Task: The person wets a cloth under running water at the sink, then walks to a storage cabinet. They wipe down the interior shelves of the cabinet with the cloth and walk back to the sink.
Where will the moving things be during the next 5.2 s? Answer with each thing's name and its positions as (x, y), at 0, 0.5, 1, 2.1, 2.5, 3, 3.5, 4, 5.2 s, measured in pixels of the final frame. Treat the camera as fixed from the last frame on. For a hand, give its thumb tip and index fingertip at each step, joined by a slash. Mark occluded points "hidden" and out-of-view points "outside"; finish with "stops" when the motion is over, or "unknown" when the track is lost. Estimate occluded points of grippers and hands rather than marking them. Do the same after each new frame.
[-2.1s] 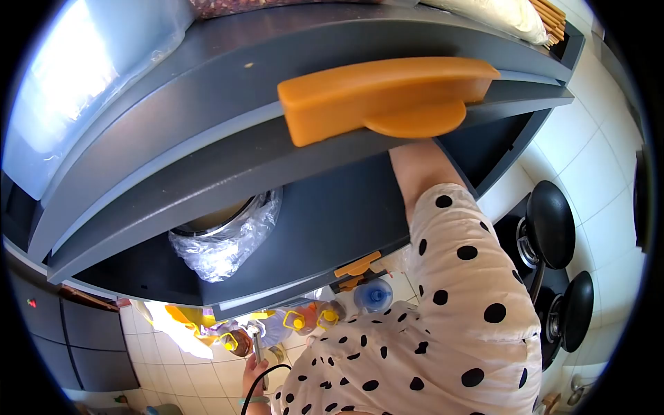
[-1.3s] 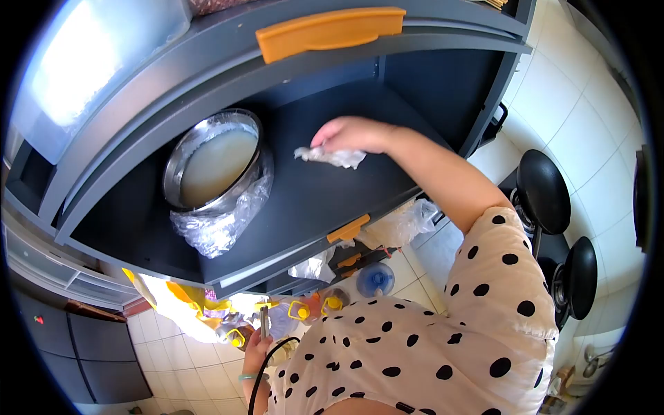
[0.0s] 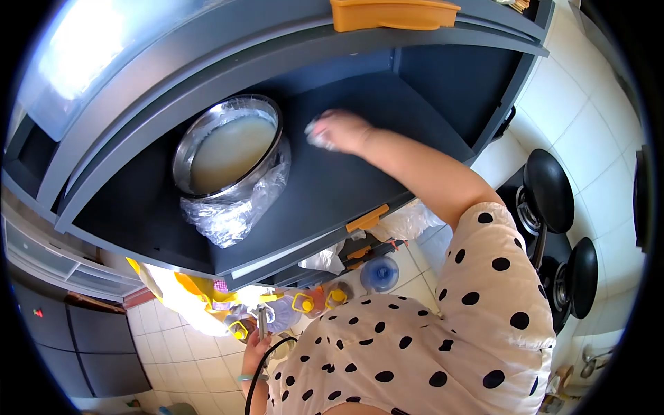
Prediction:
crumpled white cloth: (315, 136) (385, 152) (388, 167) (386, 167) (333, 174) (418, 104) (394, 88) hidden (383, 79)
smartphone: (260, 323) (264, 318) (265, 313) (265, 320) (266, 321) (265, 321) (273, 319) (276, 328) (283, 330)
left hand: (268, 338)/(265, 327) (270, 333)/(268, 323) (267, 331)/(265, 320) (270, 336)/(269, 324) (271, 337)/(270, 325) (271, 336)/(268, 325) (280, 335)/(275, 324) (285, 341)/(278, 332) (291, 342)/(287, 334)
right hand: (328, 139)/(323, 135) (396, 151)/(387, 144) (395, 164)/(391, 155) (392, 162)/(387, 155) (347, 186)/(340, 179) (421, 112)/(414, 108) (393, 94)/(389, 92) (371, 71)/(370, 72) (389, 87)/(388, 87)

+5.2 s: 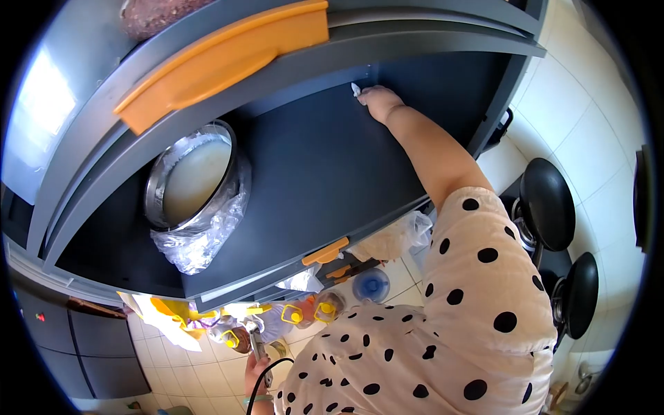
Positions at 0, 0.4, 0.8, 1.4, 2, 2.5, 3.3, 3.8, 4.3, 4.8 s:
crumpled white cloth: (357, 91) (402, 156) (386, 130) (394, 146) (397, 152) (398, 157) hidden hidden (432, 186) (408, 163)
smartphone: (258, 348) (248, 341) (243, 343) (242, 342) (244, 339) (245, 340) (246, 339) (248, 339) (249, 332) (245, 335)
left hand: (265, 360)/(263, 351) (253, 357)/(253, 346) (248, 358)/(248, 346) (248, 357)/(248, 346) (249, 355)/(249, 342) (249, 357)/(250, 346) (249, 356)/(251, 345) (250, 355)/(253, 344) (251, 351)/(253, 340) (248, 352)/(250, 339)
right hand: (363, 100)/(364, 99) (413, 176)/(405, 169) (396, 134)/(391, 131) (402, 151)/(398, 150) (402, 153)/(398, 153) (403, 157)/(398, 156) (423, 195)/(419, 189) (430, 149)/(432, 143) (443, 180)/(445, 169) (408, 146)/(409, 141)

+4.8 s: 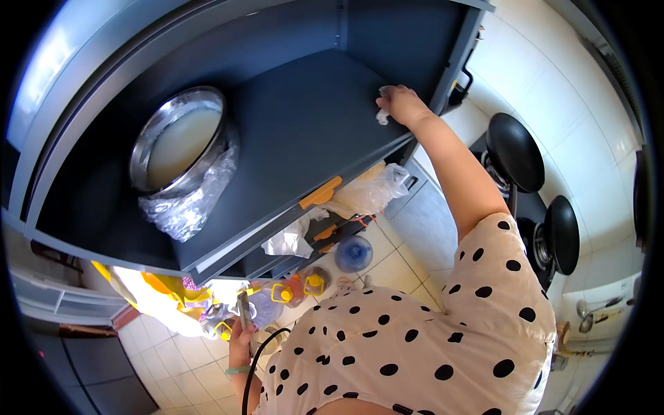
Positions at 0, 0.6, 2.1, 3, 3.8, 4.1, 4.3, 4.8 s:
crumpled white cloth: (383, 111) (220, 221) (364, 200) (434, 214) (394, 192) (425, 171) (438, 165) (457, 175)
smartphone: (244, 310) (244, 323) (247, 313) (249, 315) (253, 313) (253, 311) (253, 312) (251, 323)
cabinet flip door with white panel and orange handle: (293, 213) (293, 213) (295, 217) (315, 225) (317, 214) (316, 213) (314, 213) (311, 224)
right hand: (382, 95)/(382, 93) (230, 245)/(213, 245) (367, 173)/(360, 171) (436, 205)/(437, 188) (410, 213)/(400, 200) (437, 180)/(429, 172) (451, 167)/(442, 159) (465, 174)/(461, 164)

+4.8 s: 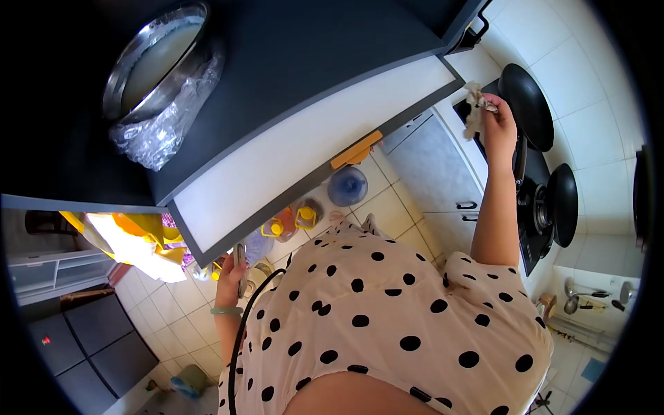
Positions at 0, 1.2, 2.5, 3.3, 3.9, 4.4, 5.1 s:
crumpled white cloth: (475, 109) (220, 226) (315, 208) (269, 208) (263, 208) (254, 189) (258, 187)
smartphone: (239, 261) (223, 271) (217, 284) (222, 296) (221, 300) (225, 293) (229, 293)
cabinet flip door with white panel and orange handle: (306, 148) (306, 145) (310, 137) (290, 129) (288, 132) (286, 125) (277, 125)
left hand: (243, 265)/(242, 251) (228, 285)/(225, 268) (221, 300)/(222, 287) (227, 307)/(227, 294) (226, 311)/(228, 301) (229, 306)/(230, 295) (236, 308)/(235, 292)
right hand: (483, 109)/(480, 98) (246, 249)/(226, 247) (321, 177)/(316, 180) (264, 176)/(262, 172) (262, 177)/(262, 173) (247, 163)/(246, 153) (250, 159)/(248, 148)

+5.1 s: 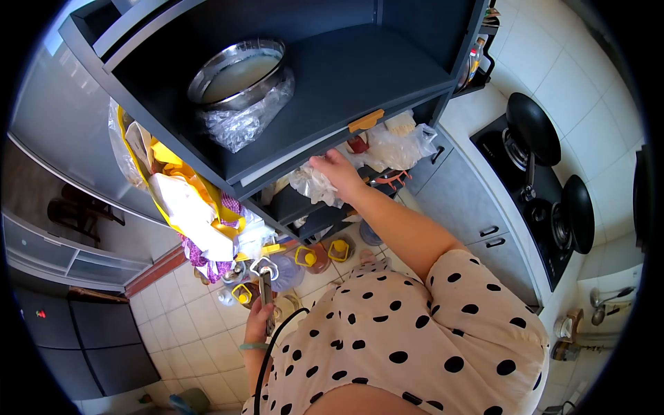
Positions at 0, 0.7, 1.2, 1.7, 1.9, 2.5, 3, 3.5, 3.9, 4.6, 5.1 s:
crumpled white cloth: (314, 184) (390, 142) (406, 73) (399, 63) (386, 61) (368, 49) (360, 49) (297, 125) (380, 75) (204, 280) (236, 288)
smartphone: (266, 293) (265, 289) (271, 284) (269, 277) (265, 276) (255, 283) (253, 282) (261, 282) (273, 297) (239, 368) outside
left hand: (271, 306)/(270, 294) (270, 303)/(271, 292) (277, 298)/(277, 290) (275, 289)/(275, 282) (271, 289)/(271, 283) (261, 296)/(263, 292) (259, 295)/(261, 293) (268, 293)/(267, 286) (282, 306)/(277, 301) (248, 376)/(245, 368) outside
right hand: (311, 159)/(308, 152) (395, 107)/(392, 108) (410, 53)/(416, 50) (403, 67)/(404, 55) (391, 60)/(388, 55) (371, 50)/(366, 50) (359, 48)/(358, 49) (328, 110)/(310, 113) (389, 78)/(378, 77) (177, 297)/(168, 292) (218, 308)/(217, 308)

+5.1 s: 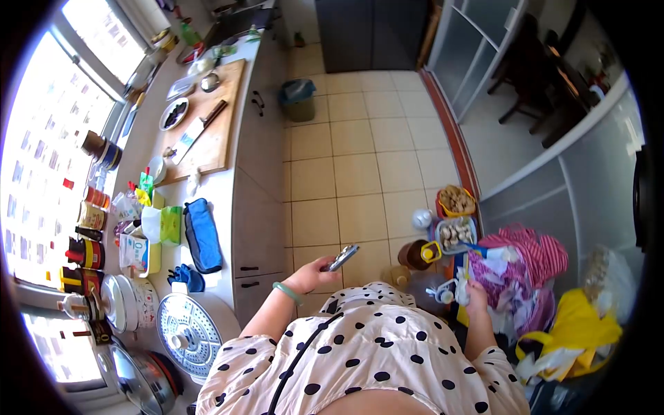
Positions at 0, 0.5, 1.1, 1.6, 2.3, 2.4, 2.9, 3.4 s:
crumpled white cloth: (463, 288) (460, 245) (401, 95) (403, 78) (344, 21) (331, 22) (262, 12) (240, 32)
smartphone: (341, 258) (322, 179) (313, 91) (298, 46) (295, 30) (290, 32) (273, 42) (269, 38)
left hand: (339, 277)/(335, 261) (324, 190)/(316, 187) (315, 93)/(310, 99) (298, 46)/(295, 54) (299, 26)/(294, 36) (295, 28)/(290, 38) (279, 36)/(275, 46) (274, 32)/(272, 40)
right hand: (466, 284)/(464, 279) (460, 235)/(460, 235) (398, 76)/(396, 76) (396, 62)/(392, 62) (338, 10)/(337, 12) (325, 11)/(324, 13) (259, 3)/(258, 6) (237, 14)/(236, 16)

